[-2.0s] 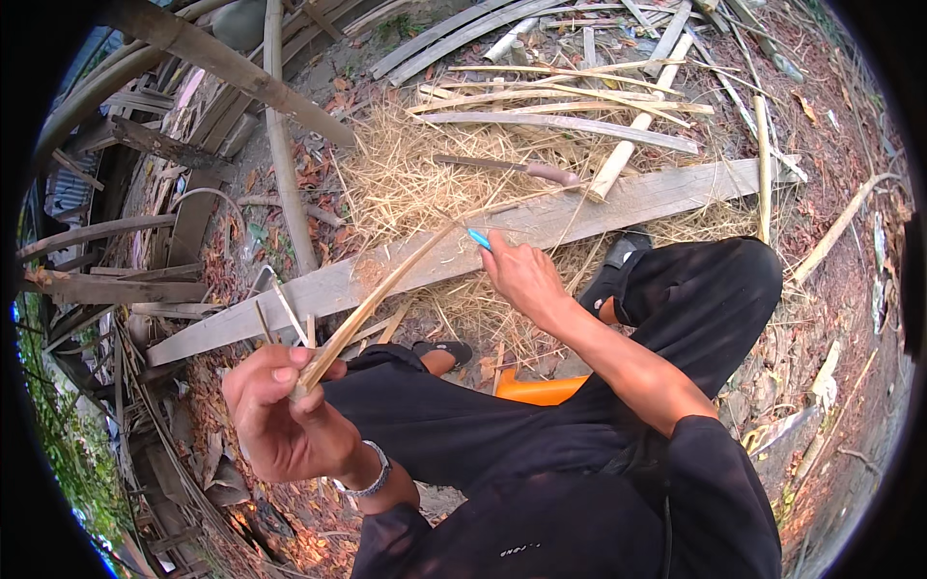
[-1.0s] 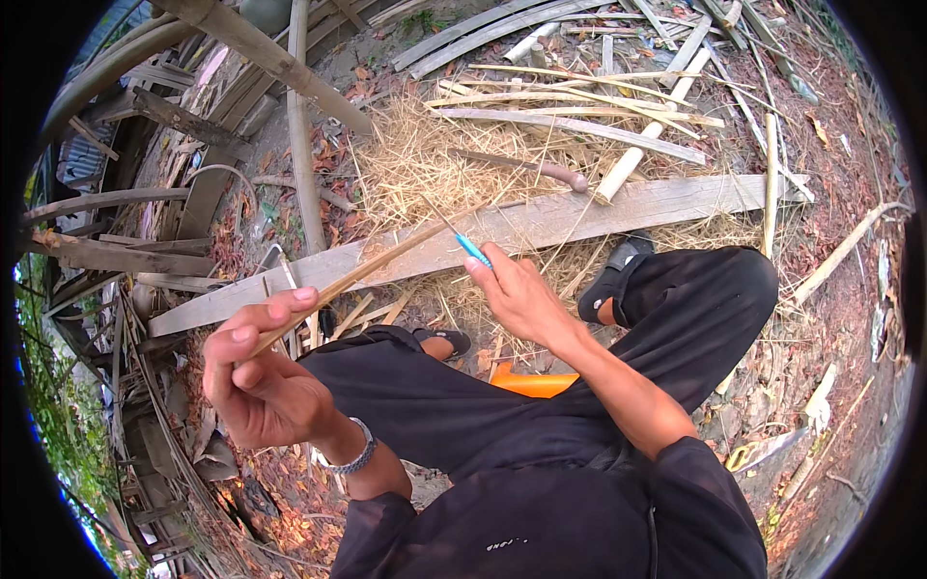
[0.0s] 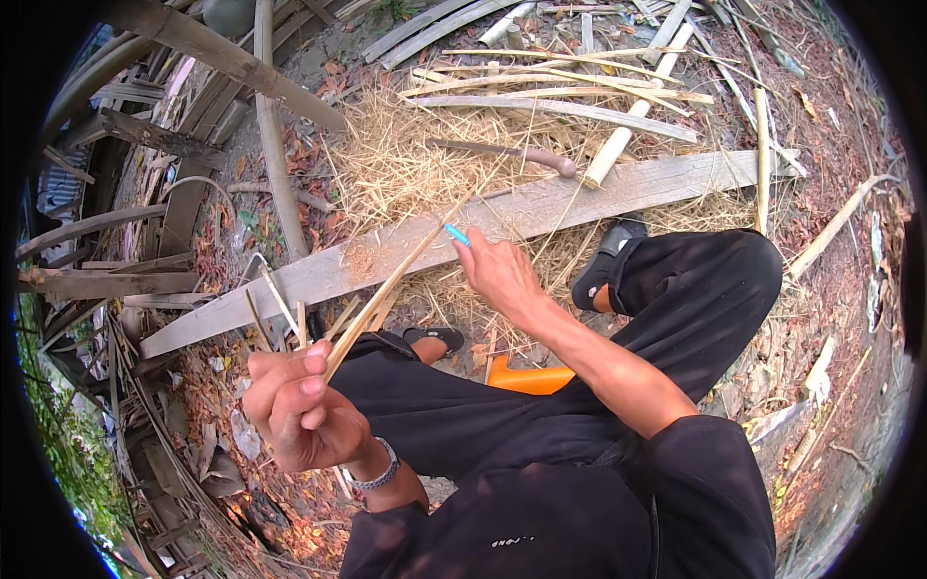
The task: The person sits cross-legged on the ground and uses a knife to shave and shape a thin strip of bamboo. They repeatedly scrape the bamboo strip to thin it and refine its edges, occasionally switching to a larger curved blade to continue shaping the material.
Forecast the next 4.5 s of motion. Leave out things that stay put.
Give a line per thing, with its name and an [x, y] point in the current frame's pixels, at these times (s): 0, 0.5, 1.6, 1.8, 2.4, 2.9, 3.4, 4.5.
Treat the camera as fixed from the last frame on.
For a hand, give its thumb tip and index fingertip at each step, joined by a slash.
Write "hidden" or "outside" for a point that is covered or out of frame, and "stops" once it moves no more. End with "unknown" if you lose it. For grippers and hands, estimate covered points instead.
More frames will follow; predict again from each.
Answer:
thin bamboo strip: [397, 276] [374, 296] [380, 280] [383, 280] [370, 285] [381, 281] [352, 279] [361, 317]
blue-handled knife: [453, 232] [500, 231] [405, 320] [490, 262] [513, 235] [501, 231] [440, 241] [447, 270]
left hand: [323, 421]/[316, 371] [291, 397]/[288, 361] [319, 371]/[303, 377] [320, 379]/[301, 387] [295, 364]/[282, 371] [303, 374]/[283, 372] [277, 363]/[264, 362] [338, 384]/[303, 384]
right hand: [466, 244]/[483, 245] [503, 228]/[515, 236] [427, 320]/[446, 313] [483, 280]/[500, 282] [507, 251]/[523, 255] [499, 241]/[512, 252] [445, 245]/[461, 251] [450, 293]/[478, 285]

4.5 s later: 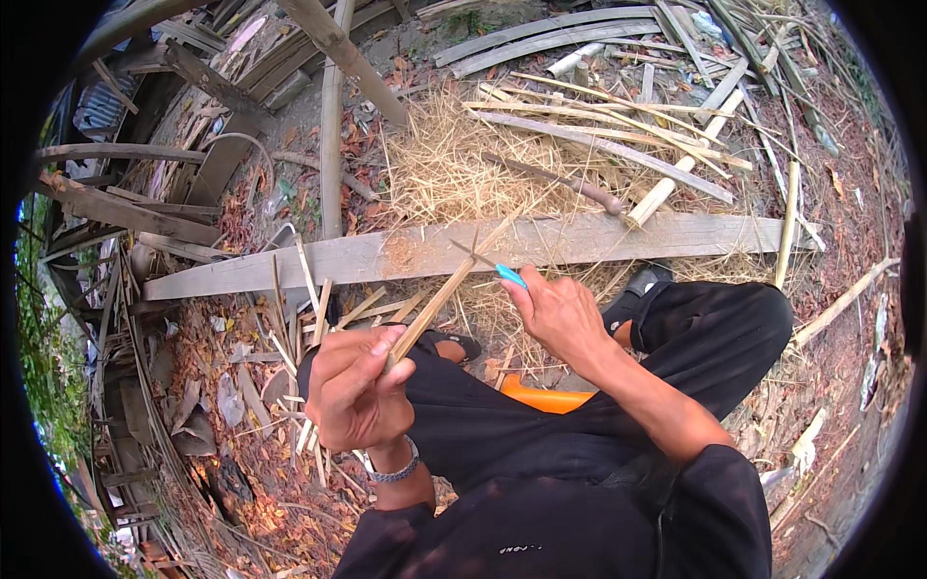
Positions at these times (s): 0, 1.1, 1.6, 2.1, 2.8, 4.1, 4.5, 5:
thin bamboo strip: [450, 287] [466, 279] [463, 275] [465, 274] [473, 274] [456, 282] [450, 285] [449, 285]
blue-handled knife: [504, 272] [506, 274] [508, 276] [507, 273] [515, 250] [495, 287] [457, 321] [509, 251]
left hand: [409, 348]/[372, 341] [452, 370]/[405, 358] [442, 378]/[388, 366] [417, 384]/[378, 366] [399, 390]/[371, 370] [395, 371]/[368, 373] [365, 370]/[354, 369] [377, 362]/[361, 361]
right hand: [504, 293]/[529, 293] [513, 291]/[537, 293] [515, 290]/[538, 294] [511, 282]/[534, 283] [526, 258]/[545, 263] [482, 330]/[513, 324] [463, 336]/[493, 323] [516, 273]/[535, 283]

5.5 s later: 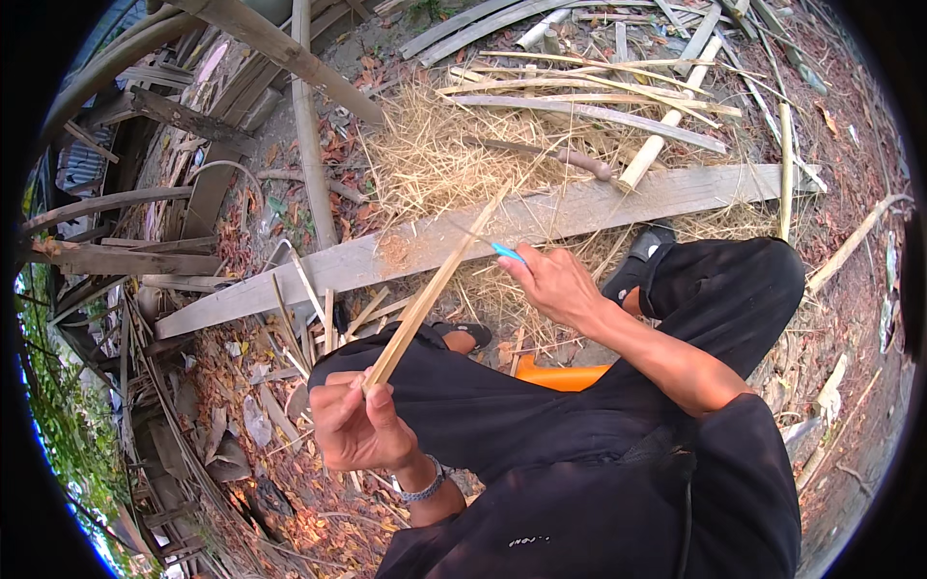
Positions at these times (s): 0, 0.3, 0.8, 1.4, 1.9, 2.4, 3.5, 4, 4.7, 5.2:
thin bamboo strip: [436, 285] [448, 278] [438, 281] [431, 295] [437, 288] [433, 291] [410, 292] [416, 281] stops
blue-handled knife: [501, 249] [480, 246] [497, 224] [428, 377] [489, 268] [453, 353] [427, 331] [449, 316] [446, 339] [433, 352]
left hand: [373, 384]/[353, 384] [378, 384]/[361, 381] [376, 371]/[359, 372] [400, 373]/[373, 375] [408, 368]/[378, 372] [403, 374]/[375, 379] [379, 362]/[360, 358] [391, 366]/[367, 363] [400, 373]/[372, 371] [399, 360]/[378, 361]
right hand: [502, 270]/[524, 274] [489, 254]/[506, 259] [506, 234]/[527, 232] [443, 384]/[483, 363] [485, 298]/[520, 301] [451, 373]/[487, 352] [434, 351]/[469, 337] [454, 334]/[493, 326] [454, 354]/[494, 347] [437, 372]/[482, 340]

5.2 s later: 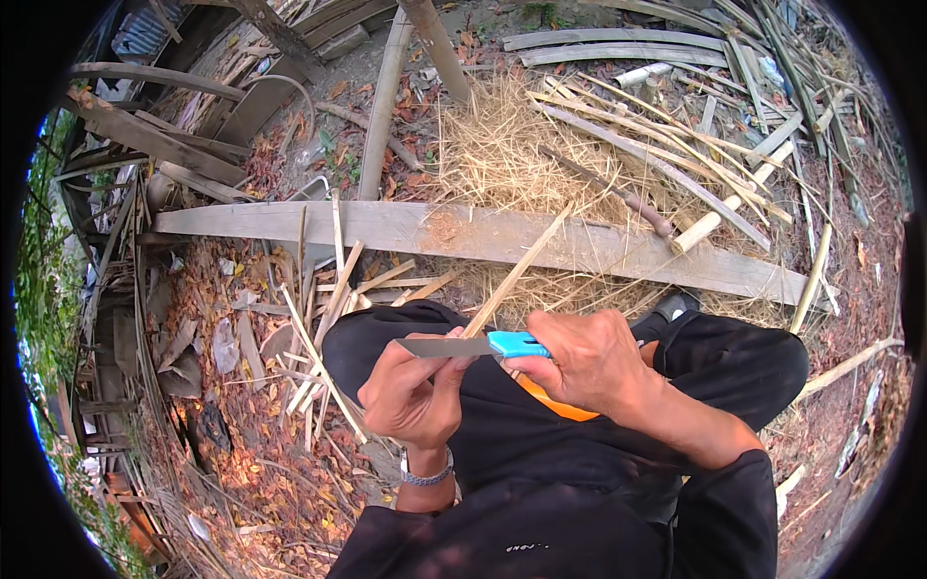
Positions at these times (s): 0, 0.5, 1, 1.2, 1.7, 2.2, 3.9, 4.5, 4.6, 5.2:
thin bamboo strip: [516, 274] [560, 297] [519, 288] [529, 283] [530, 278] [529, 280] [514, 268] [526, 268] [521, 272] [517, 264]
blue-handled knife: [501, 345] [581, 333] [602, 338] [552, 343] [554, 332] [554, 340] [560, 243] [531, 311] [526, 317] [635, 219]
left hand: [467, 342]/[449, 338] [548, 344]/[534, 347] [497, 336]/[480, 334] [502, 342]/[487, 342] [516, 345]/[492, 342] [513, 346]/[491, 345] [463, 351]/[445, 345] [493, 364]/[463, 340] [494, 366]/[464, 343] [470, 347]/[452, 335]
right hand: [503, 366]/[550, 347] [574, 355]/[602, 350] [609, 360]/[623, 376] [561, 372]/[595, 369] [562, 359]/[604, 347] [557, 374]/[598, 358] [568, 248]/[595, 256] [539, 322]/[570, 329] [537, 330]/[565, 335] [635, 235]/[650, 251]

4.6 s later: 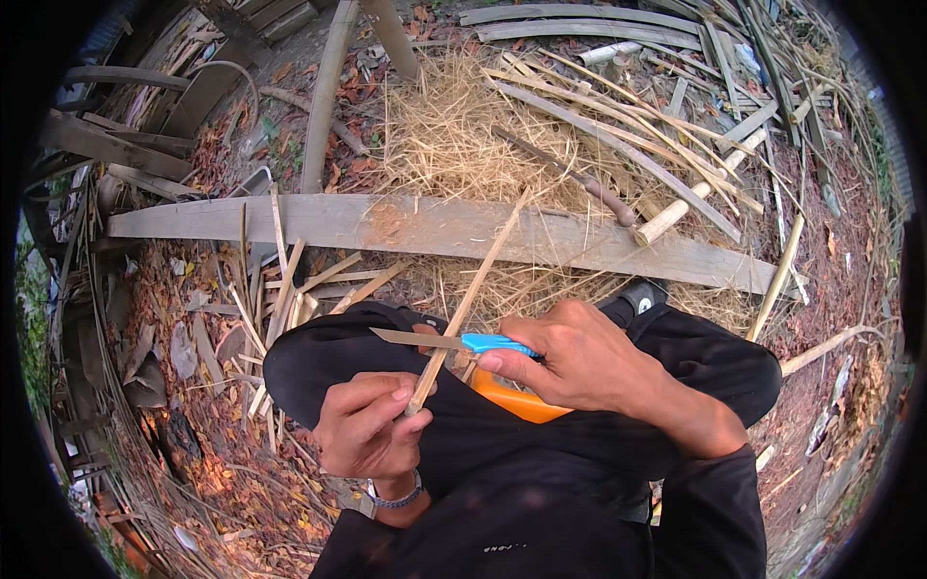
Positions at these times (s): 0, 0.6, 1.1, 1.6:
thin bamboo strip: [465, 301] [459, 294] [503, 310] [494, 306]
blue-handled knife: [474, 343] [598, 214] [562, 242] [532, 246]
left hand: [437, 413]/[403, 389] [410, 390]/[388, 380] [486, 406]/[460, 409] [483, 411]/[448, 411]
right hand: [485, 364]/[520, 356] [598, 232]/[614, 246] [568, 254]/[595, 270] [538, 257]/[571, 267]

